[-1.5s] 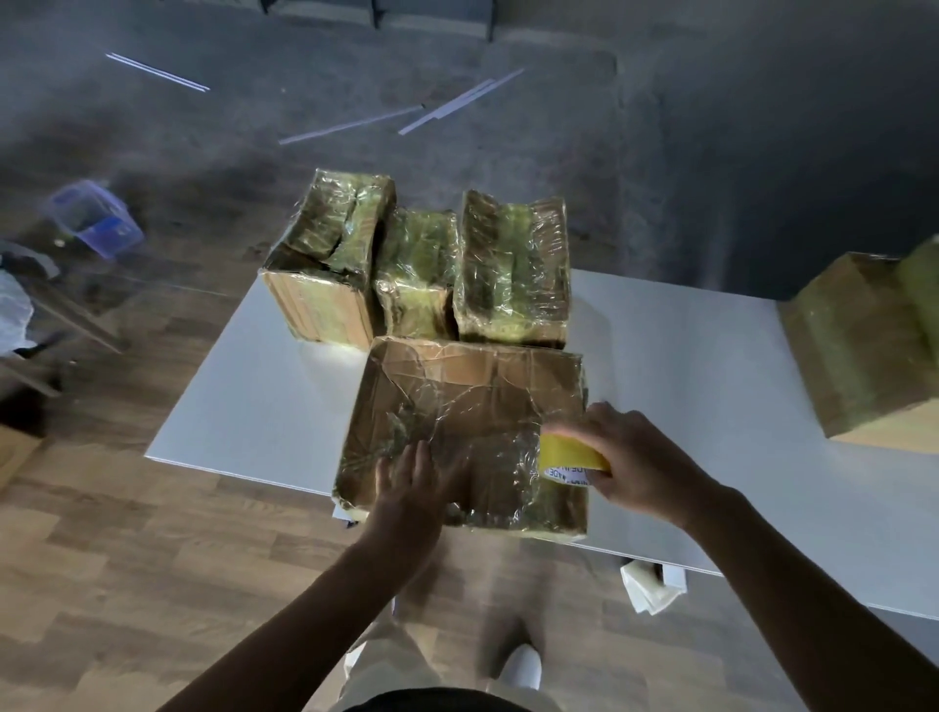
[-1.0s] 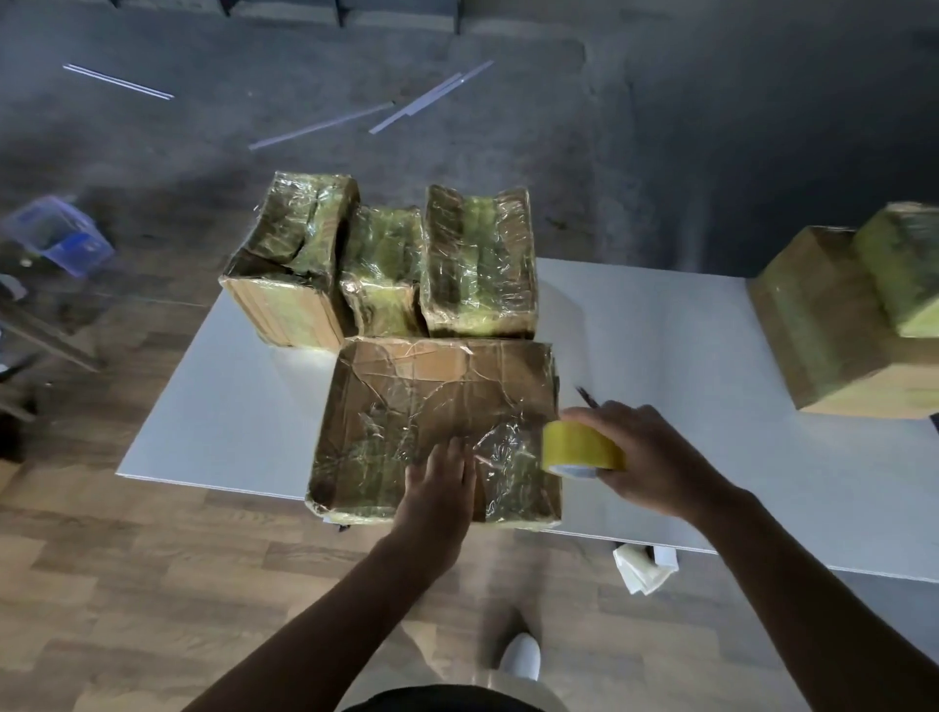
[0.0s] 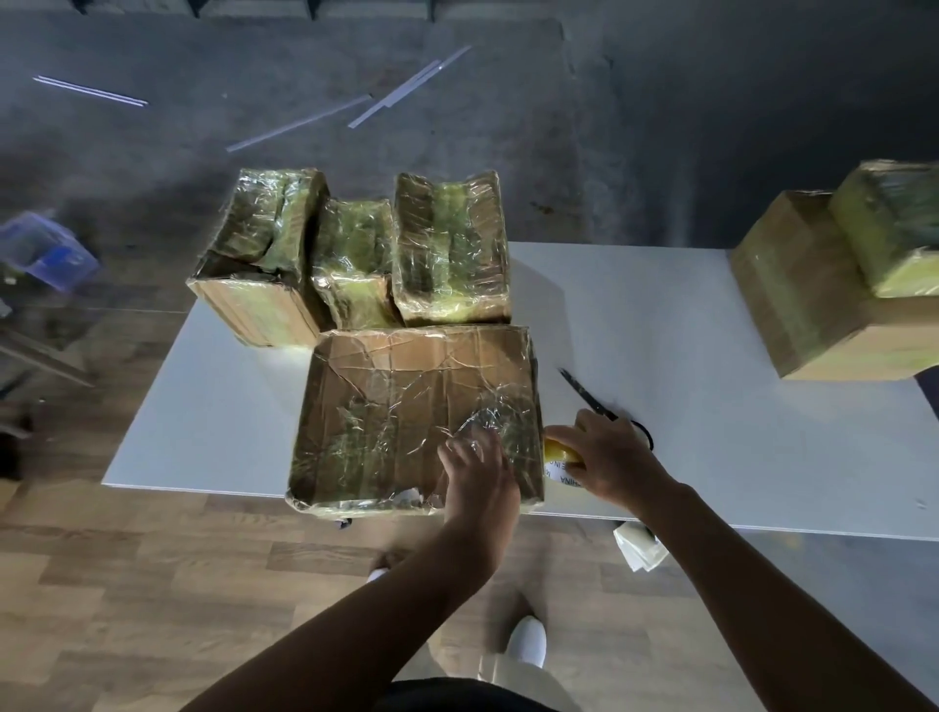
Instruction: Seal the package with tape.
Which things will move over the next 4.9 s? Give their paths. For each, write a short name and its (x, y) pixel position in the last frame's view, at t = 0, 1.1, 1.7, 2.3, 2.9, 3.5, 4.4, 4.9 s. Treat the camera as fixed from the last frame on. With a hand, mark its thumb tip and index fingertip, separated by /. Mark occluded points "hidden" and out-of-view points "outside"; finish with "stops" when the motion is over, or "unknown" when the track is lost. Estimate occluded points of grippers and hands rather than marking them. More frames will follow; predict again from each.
large flat brown cardboard box: (417, 420) (354, 385) (310, 367) (287, 377) (373, 414) (442, 414) (445, 414) (426, 408)
yellow tape roll: (560, 460) (358, 314) (433, 334) (387, 398) (392, 393) (357, 443) (416, 449) (434, 440)
left hand: (497, 477)/(486, 426) (360, 452)/(285, 337) (298, 448)/(261, 360) (305, 471)/(217, 395) (320, 467)/(290, 433) (339, 513)/(327, 432) (341, 538)/(374, 459) (432, 477)/(425, 403)
right hand: (579, 491)/(553, 445) (409, 309)/(346, 233) (446, 332)/(388, 290) (403, 391)/(344, 354) (405, 387)/(370, 339) (376, 456)/(334, 406) (427, 464)/(392, 406) (461, 456)/(455, 406)

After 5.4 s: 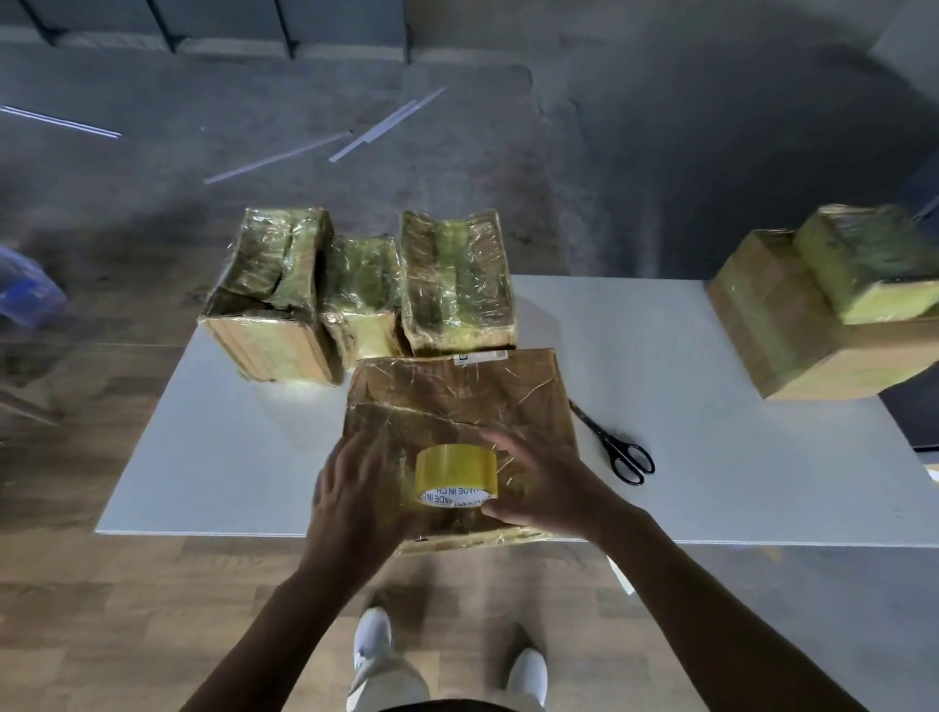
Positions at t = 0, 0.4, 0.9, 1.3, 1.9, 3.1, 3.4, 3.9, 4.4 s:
yellow tape roll: (455, 476) (452, 475) (444, 473) (461, 474) (461, 474) (441, 450) (435, 419) (439, 416) (453, 430)
black-handled scissors: (613, 445) (613, 445) (601, 429) (608, 443) (619, 431) (482, 489) (489, 472) (497, 517) (449, 536)
left hand: (420, 518)/(385, 442) (393, 517)/(355, 450) (519, 469)/(518, 431) (567, 459)/(573, 425) (578, 437)/(575, 410) (441, 462)/(428, 418) (437, 422)/(425, 379) (451, 414)/(434, 372) (467, 436)/(454, 392)
right hand: (484, 507)/(480, 426) (478, 503)/(478, 432) (605, 436)/(600, 431) (626, 462)/(621, 438) (626, 459)/(626, 435) (466, 482)/(493, 464) (473, 486)/(493, 473) (492, 541)/(516, 554) (438, 556)/(473, 570)

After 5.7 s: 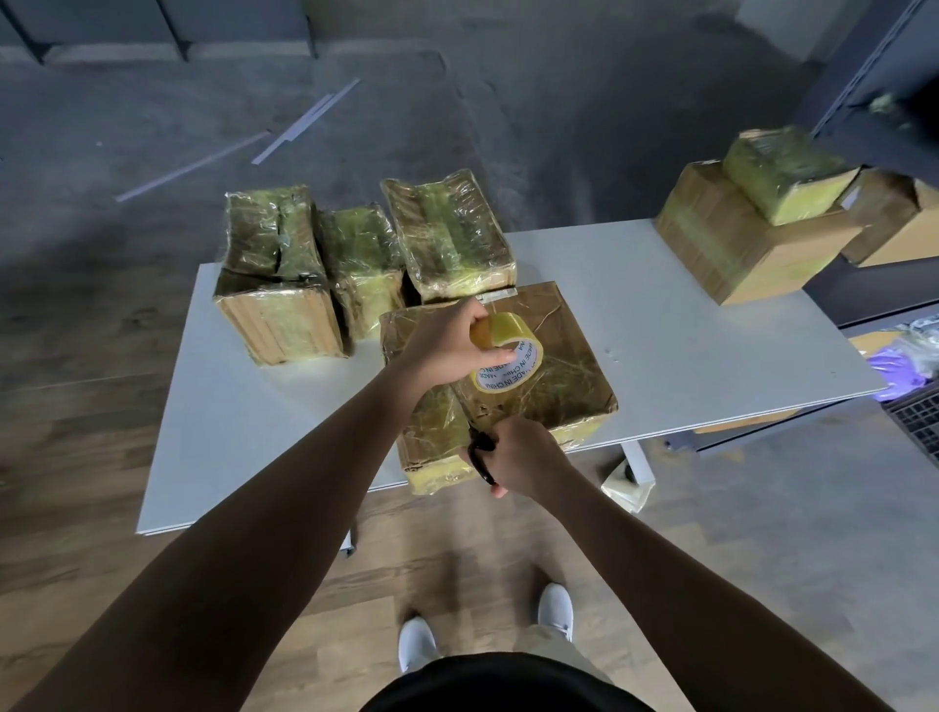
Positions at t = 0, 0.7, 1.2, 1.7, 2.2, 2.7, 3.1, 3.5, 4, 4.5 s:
yellow tape roll: (503, 352) (515, 287) (469, 302) (452, 322) (547, 305) (592, 302) (602, 309) (616, 327) (656, 346) (655, 344)
black-handled scissors: (478, 442) (500, 446) (510, 411) (504, 371) (624, 332) (624, 368) stops
left hand: (516, 356)/(490, 324) (521, 285)/(486, 269) (467, 294)/(440, 296) (444, 313)/(418, 317) (546, 289)/(524, 296) (595, 281)/(586, 296) (607, 282)/(603, 307) (643, 269)/(609, 293) (620, 287)/(615, 301) (610, 301)/(612, 306)
right hand: (462, 450)/(485, 455) (483, 461)/(512, 455) (496, 427)/(525, 418) (498, 387)/(520, 369) (625, 346)/(638, 345) (632, 377)/(637, 371) (638, 337)/(640, 350) (645, 309)/(651, 314) (681, 351)/(685, 359) (646, 325)/(642, 340)

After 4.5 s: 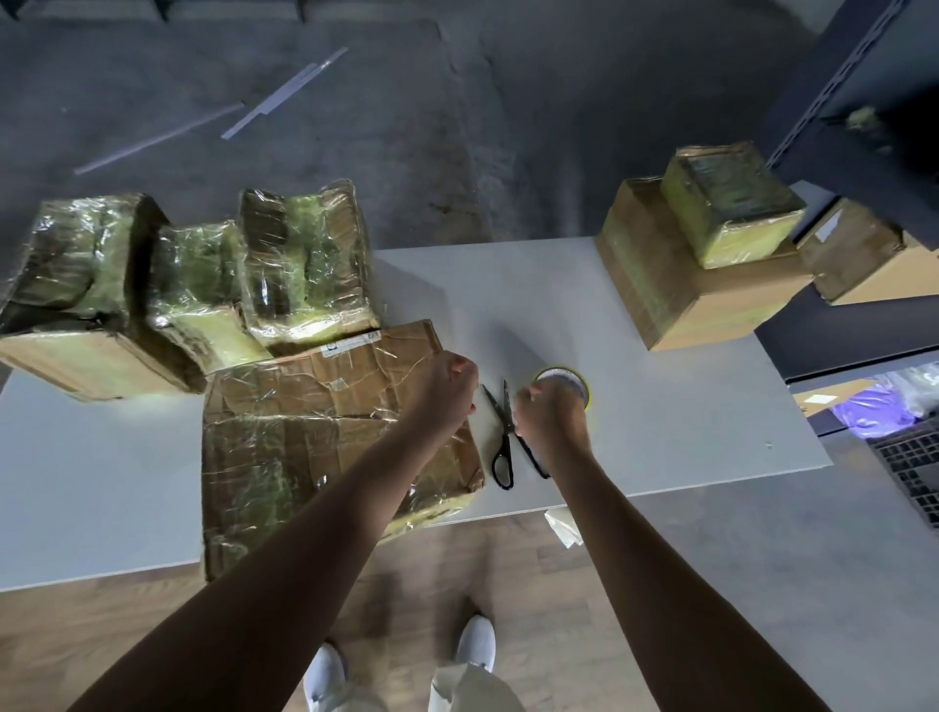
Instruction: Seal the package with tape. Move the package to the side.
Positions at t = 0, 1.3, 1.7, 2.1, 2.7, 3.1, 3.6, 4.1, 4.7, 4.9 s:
large flat brown cardboard box: (337, 443) (342, 442) (348, 442) (344, 442) (348, 443) (359, 446) (320, 428) (279, 421) (315, 401) (377, 367)
left hand: (469, 364)/(474, 368) (257, 503)/(201, 462) (258, 491)/(256, 491) (259, 480)/(238, 495) (288, 509)/(247, 497) (281, 530)/(267, 525) (217, 451)/(181, 407) (100, 363)/(164, 413) (199, 379)/(195, 385) (287, 332)/(239, 288)
right hand: (520, 391)/(515, 408) (288, 489)/(310, 439) (342, 463)/(380, 412) (368, 450)/(430, 381) (356, 464)/(395, 390) (414, 438)/(480, 403) (401, 440)/(451, 400) (395, 360)/(428, 368) (410, 322)/(474, 337) (472, 304)/(490, 314)

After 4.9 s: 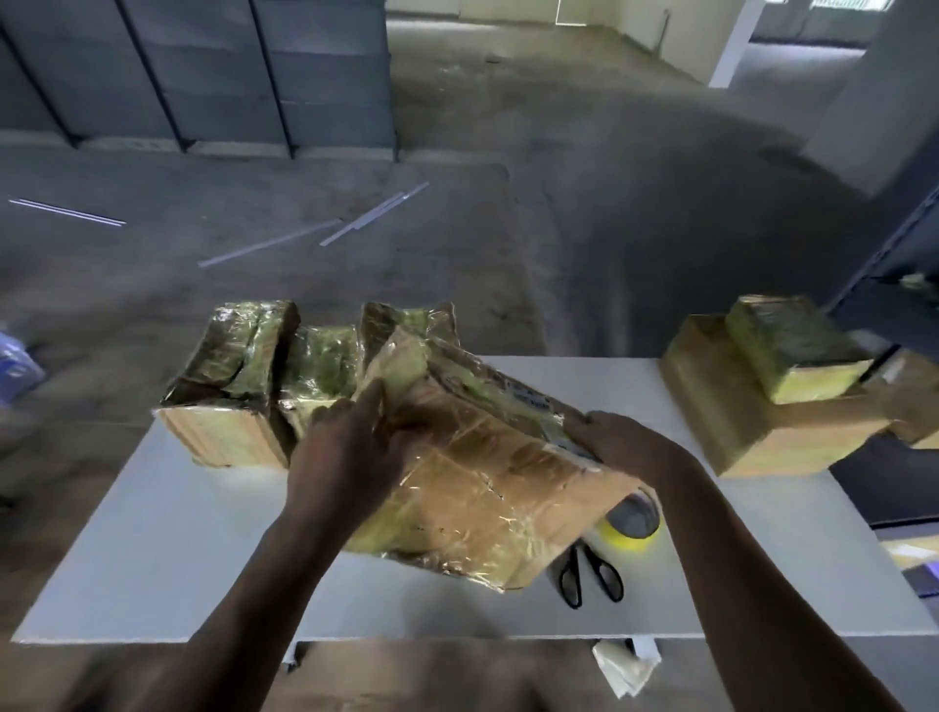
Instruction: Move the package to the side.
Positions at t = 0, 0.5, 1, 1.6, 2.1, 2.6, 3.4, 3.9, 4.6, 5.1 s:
large flat brown cardboard box: (477, 467) (555, 455) (613, 396) (615, 373) (616, 403) (636, 395) stops
tape-covered box with sunken top: (408, 326) (408, 326) (408, 326) (408, 326) (408, 326) (408, 326) (408, 371) (441, 432) (432, 493) (394, 499)
left hand: (423, 432)/(387, 392) (594, 354)/(562, 332) (595, 363)/(539, 329) (559, 380)/(563, 390) (570, 401)/(566, 414) (543, 387)/(535, 370) (382, 390)/(385, 378) (421, 459)/(417, 431) (439, 494)/(430, 475) (407, 507)/(399, 483)
right hand: (560, 418)/(571, 427) (635, 424)/(617, 392) (695, 354)/(685, 362) (680, 390)/(691, 396) (668, 412)/(679, 388) (586, 386)/(585, 369) (428, 386)/(454, 383) (450, 424)/(502, 416) (462, 463)/(464, 432) (430, 469)/(424, 411)

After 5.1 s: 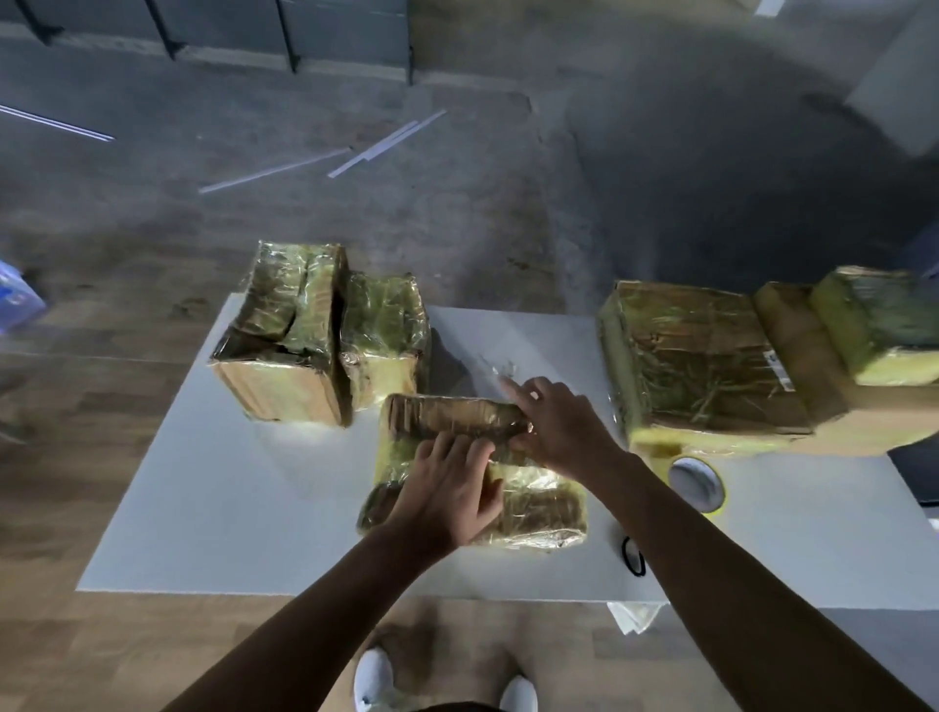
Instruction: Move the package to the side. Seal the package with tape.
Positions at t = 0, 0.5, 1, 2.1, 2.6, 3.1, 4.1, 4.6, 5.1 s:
yellow tape roll: (694, 486) (694, 486) (694, 486) (694, 486) (699, 484) (684, 474) (526, 380) (513, 401) (516, 402)
tape-covered box with sunken top: (472, 470) (477, 475) (486, 483) (498, 489) stops
left hand: (499, 483)/(485, 456) (499, 486)/(486, 474) (495, 492)/(487, 484) (668, 482)/(672, 481) (663, 490)/(671, 501) (660, 493)/(666, 497) (518, 402)/(501, 387) (455, 413)/(476, 403) (468, 410)/(465, 395)
right hand: (509, 439)/(501, 378) (514, 437)/(504, 406) (532, 473)/(520, 429) (663, 462)/(656, 469) (685, 508)/(683, 488) (667, 487)/(667, 480) (555, 397)/(581, 359) (533, 406)/(532, 385) (540, 405)/(532, 385)

